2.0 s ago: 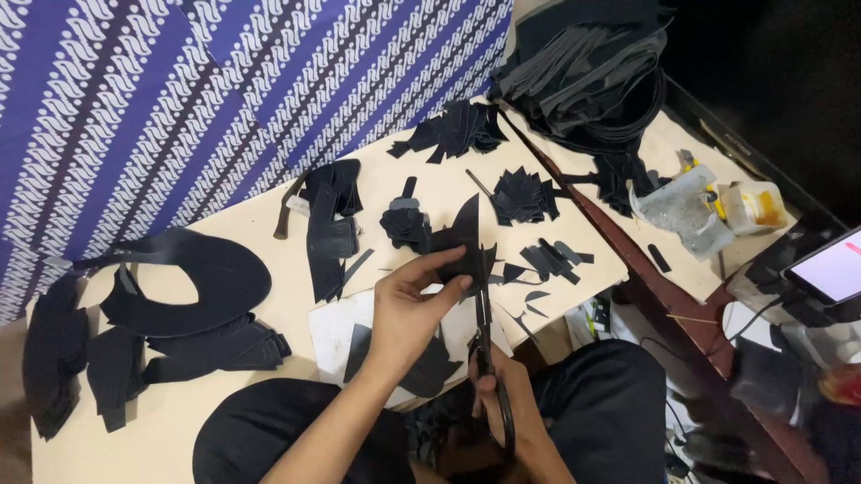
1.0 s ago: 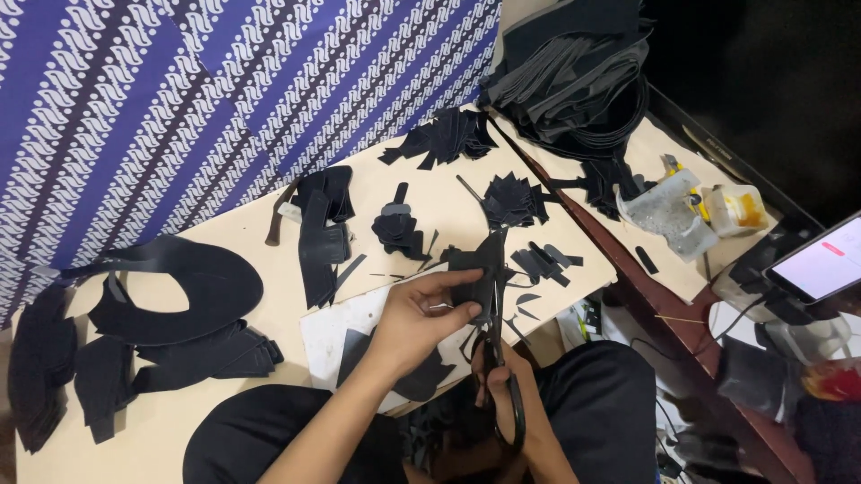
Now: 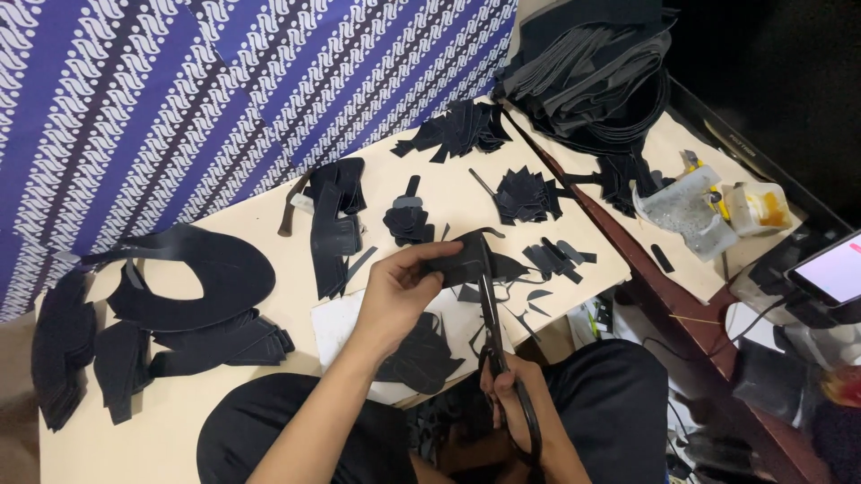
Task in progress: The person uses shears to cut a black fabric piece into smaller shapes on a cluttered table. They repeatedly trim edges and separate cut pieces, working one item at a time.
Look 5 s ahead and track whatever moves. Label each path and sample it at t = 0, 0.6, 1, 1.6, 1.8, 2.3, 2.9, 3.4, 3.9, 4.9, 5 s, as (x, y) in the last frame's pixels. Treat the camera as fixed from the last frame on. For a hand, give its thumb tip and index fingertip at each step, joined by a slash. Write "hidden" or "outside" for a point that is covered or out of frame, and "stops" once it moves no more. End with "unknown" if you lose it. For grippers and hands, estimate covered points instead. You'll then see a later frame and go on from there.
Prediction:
pointed black fabric piece: (471, 263) (471, 253) (474, 265) (472, 259) (470, 258) (470, 263) (483, 275) (477, 281) (465, 297) (437, 280) (437, 280)
left hand: (437, 277)/(457, 247) (462, 273)/(440, 260) (474, 283)/(469, 267) (458, 275)/(454, 251) (455, 274)/(453, 246) (454, 274)/(455, 245) (475, 290)/(474, 252) (470, 272)/(465, 272) (473, 282)/(464, 300) (466, 277)/(461, 297) (466, 276)/(462, 298)
right hand: (501, 373)/(485, 393) (484, 370)/(473, 396) (489, 353)/(479, 340) (486, 373)/(468, 384) (486, 374)/(471, 393) (469, 361)/(476, 391) (476, 351)/(472, 376) (471, 355)/(478, 383) (522, 371)/(520, 373) (482, 384)/(467, 398) (481, 383)/(467, 398)

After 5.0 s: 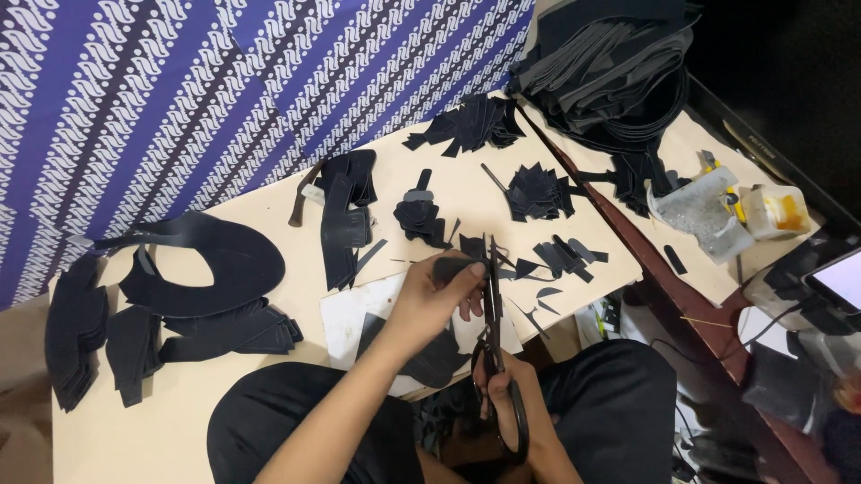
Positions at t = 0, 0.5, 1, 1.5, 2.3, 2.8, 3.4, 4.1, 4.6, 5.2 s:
large black shears: (492, 336) (494, 334) (493, 336) (490, 340) (499, 329) (540, 318) (563, 315) (557, 324) (518, 310) (493, 347)
pointed black fabric piece: (455, 269) (462, 272) (461, 254) (463, 246) (420, 247) (431, 230) (431, 230) (431, 230) (431, 230) hidden
black fabric offcut: hidden hidden hidden hidden (459, 304) (459, 304) (471, 246) (477, 267) stops
oval black fabric piece: (433, 359) (433, 359) (433, 359) (433, 359) (433, 359) (433, 359) (433, 359) (423, 343) (444, 330) (428, 231)
left hand: (483, 267)/(477, 289) (489, 276)/(478, 295) (476, 265)/(455, 289) (471, 262)/(457, 279) (429, 261)/(428, 257) (451, 287)/(426, 261) (474, 263)/(466, 253) (411, 316)/(412, 297) (458, 309)/(463, 265) (435, 242)/(432, 210)
right hand: (493, 374)/(477, 389) (503, 362)/(476, 382) (501, 373)/(480, 389) (485, 366)/(485, 387) (488, 340)/(491, 375) (538, 328)/(527, 365) (564, 324)/(539, 360) (558, 330)/(535, 368) (471, 336)/(483, 331) (495, 344)/(474, 344)

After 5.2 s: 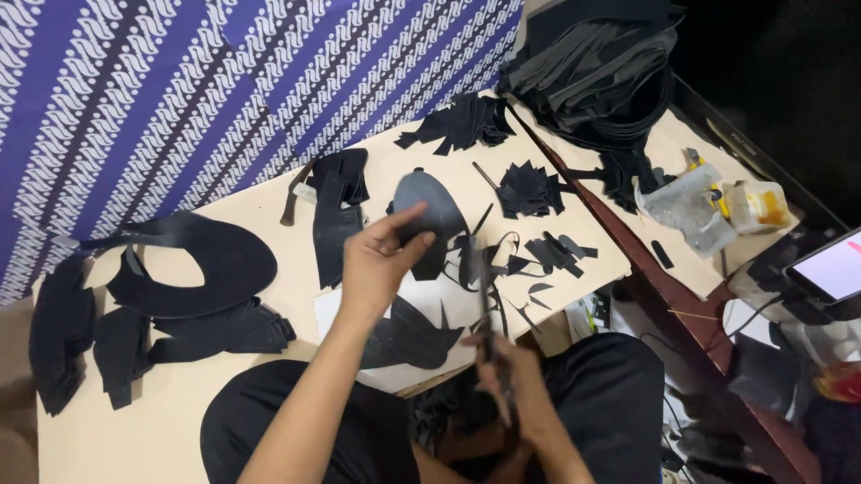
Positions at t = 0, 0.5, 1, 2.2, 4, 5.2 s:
large black shears: (488, 343) (480, 337) (485, 339) (486, 337) (509, 333) (488, 337)
oval black fabric piece: (426, 222) (460, 253) (465, 255) (466, 255) (470, 258) (453, 230)
left hand: (431, 239)/(427, 207) (459, 269)/(463, 238) (463, 273)/(468, 244) (466, 273)/(469, 243) (455, 277)/(457, 219) (432, 247)/(397, 216)
right hand: (491, 339)/(470, 340) (477, 359)/(448, 350) (488, 372)/(462, 366) (469, 348)/(481, 379) (521, 359)/(486, 376) (496, 362)/(476, 386)

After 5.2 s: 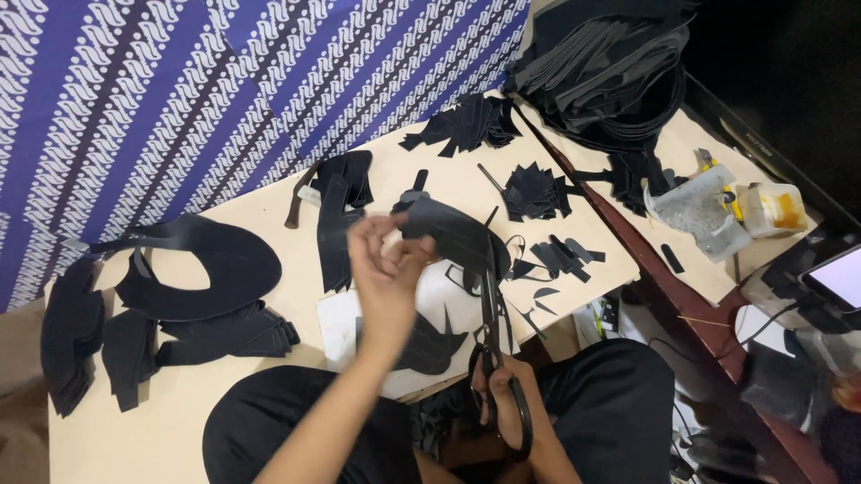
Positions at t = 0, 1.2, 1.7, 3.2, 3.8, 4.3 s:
oval black fabric piece: (455, 235) (474, 237) (473, 239) (492, 292) stops
small black fabric strip: hidden hidden hidden (468, 276) (455, 283) (443, 288)
left hand: (435, 251)/(399, 220) (459, 267)/(452, 234) (459, 266)/(456, 232) (469, 276)/(464, 291) (463, 271)/(461, 281) (470, 287)/(467, 298)
right hand: (499, 369)/(479, 392) (477, 366)/(471, 386) (474, 362)/(472, 392) (486, 362)/(481, 371) (488, 377)/(472, 398) (483, 363)/(467, 370)

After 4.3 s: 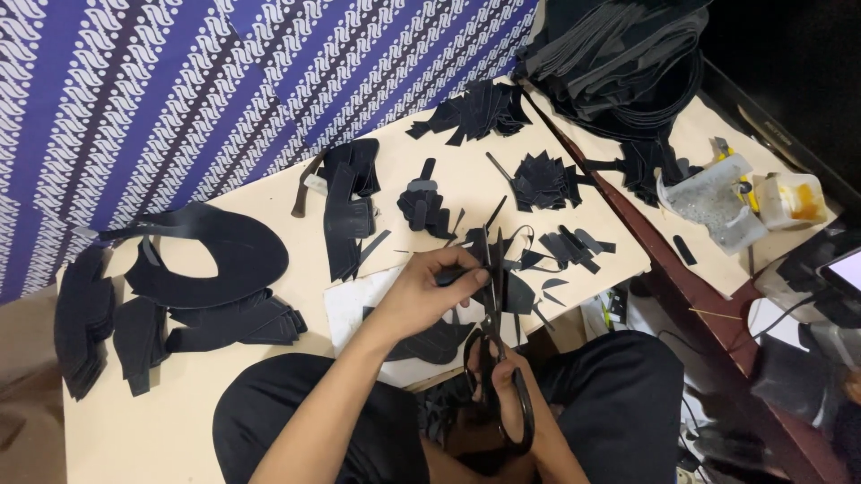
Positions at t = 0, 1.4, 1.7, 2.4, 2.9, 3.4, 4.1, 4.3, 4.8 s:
large black shears: (494, 329) (539, 309) (553, 306) (536, 311) (542, 290) (566, 274) (486, 337) stops
oval black fabric piece: (513, 292) (513, 292) (513, 292) (486, 296) (495, 317) (523, 303) (484, 242) (491, 240) (497, 241)
small black fabric strip: (455, 274) (418, 223) (433, 223) (433, 223) hidden hidden hidden hidden hidden
left hand: (483, 273)/(479, 285) (433, 217)/(428, 218) (450, 253)/(429, 240) (446, 286)/(421, 257) (462, 283)/(465, 238) (479, 288)/(482, 232) (461, 264)/(459, 221) (470, 270)/(468, 229) (473, 272)/(473, 229)
right hand: (491, 352)/(475, 358) (541, 313)/(528, 354) (557, 311)/(533, 348) (502, 322)/(521, 319) (509, 315)/(533, 316) (500, 297)/(533, 295) (484, 367)/(461, 354) (496, 377)/(464, 355) (496, 374)/(468, 341)

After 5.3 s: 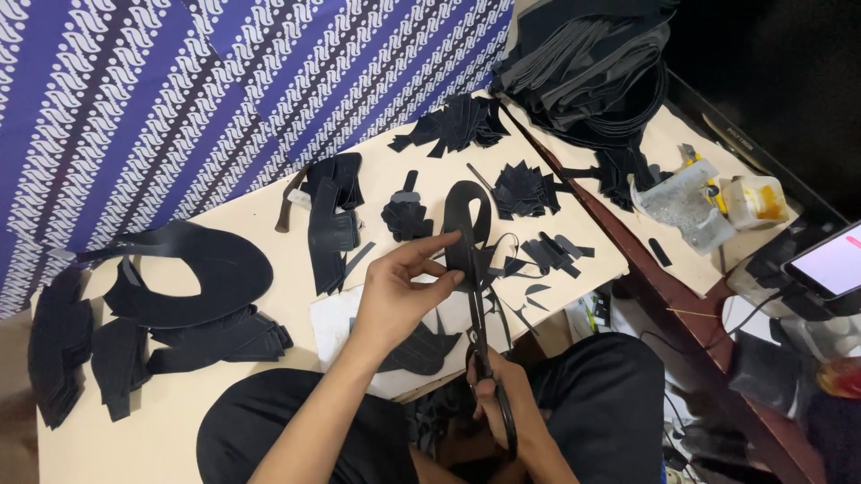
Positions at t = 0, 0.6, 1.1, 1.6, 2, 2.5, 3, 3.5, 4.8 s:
oval black fabric piece: (464, 235) (463, 240) (483, 258) (479, 260) (492, 279) (488, 281) (468, 273) (440, 267) (446, 252)
left hand: (459, 277)/(456, 237) (457, 269)/(453, 227) (476, 286)/(473, 243) (469, 265)/(453, 260) (488, 281)/(458, 306) (482, 276)/(467, 300) (469, 267)/(471, 280) (463, 266)/(455, 249) (469, 271)/(460, 262)
right hand: (480, 378)/(470, 385) (478, 382)/(472, 390) (487, 364)/(475, 383) (476, 360)/(482, 385) (488, 361)/(465, 367) (497, 369)/(474, 381) (500, 368)/(478, 390) (495, 371)/(480, 396) (479, 366)/(472, 383)

